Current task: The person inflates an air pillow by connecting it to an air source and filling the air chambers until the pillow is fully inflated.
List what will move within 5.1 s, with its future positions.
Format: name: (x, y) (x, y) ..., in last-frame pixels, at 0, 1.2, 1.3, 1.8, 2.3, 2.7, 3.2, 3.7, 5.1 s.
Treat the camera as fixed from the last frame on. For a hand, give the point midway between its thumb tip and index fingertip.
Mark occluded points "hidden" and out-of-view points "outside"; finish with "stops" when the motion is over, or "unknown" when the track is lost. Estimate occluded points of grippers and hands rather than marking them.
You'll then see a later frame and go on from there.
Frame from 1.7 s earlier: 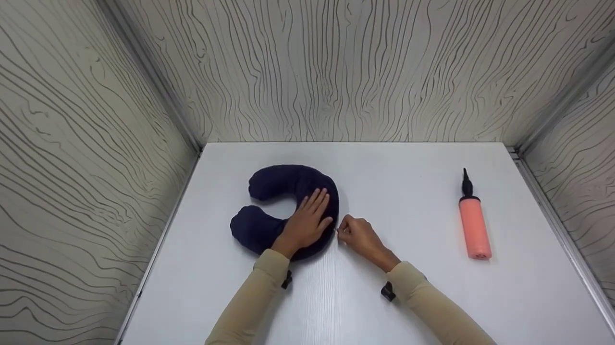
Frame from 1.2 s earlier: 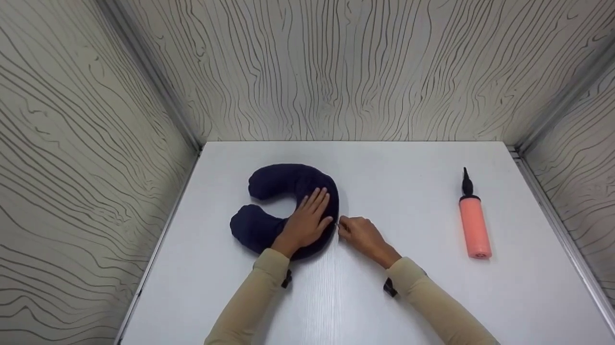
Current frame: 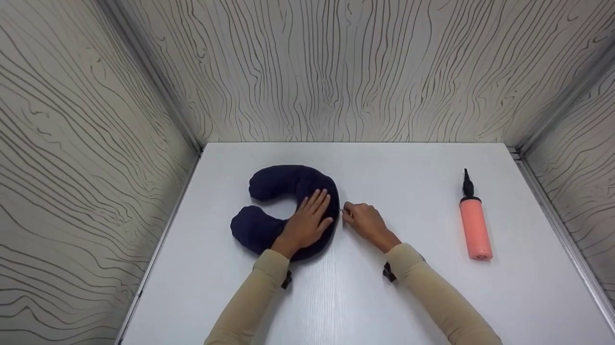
right hand: (353, 222) (352, 209) (352, 208) (350, 203) (349, 199) (348, 195) (345, 191) (343, 188) (339, 185)

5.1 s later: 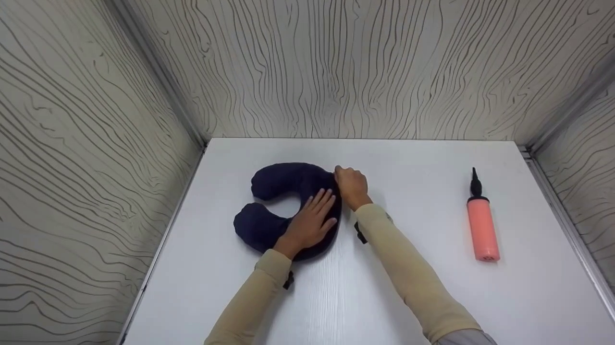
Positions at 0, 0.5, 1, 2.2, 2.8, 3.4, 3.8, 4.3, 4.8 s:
navy U-shaped neck pillow: (315, 187) (315, 186) (315, 186) (319, 202) (319, 203) (323, 202) (336, 196) (344, 187) (346, 177)
left hand: (343, 215) (343, 214) (339, 208) (310, 180) (303, 185) (301, 188) (303, 192) (306, 189) (313, 190)
right hand: (344, 183) (344, 182) (347, 189) (346, 231) (332, 235) (339, 231) (361, 219) (370, 207) (385, 192)

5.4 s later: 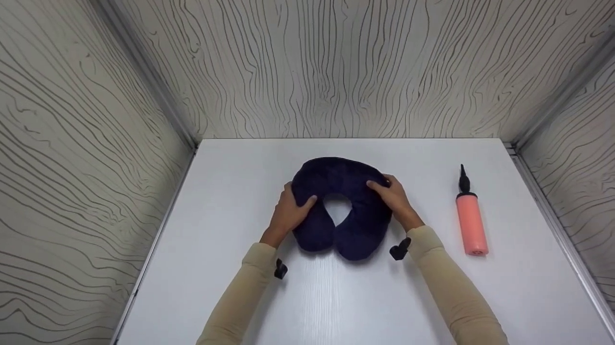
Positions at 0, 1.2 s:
right hand: (381, 186) (397, 210)

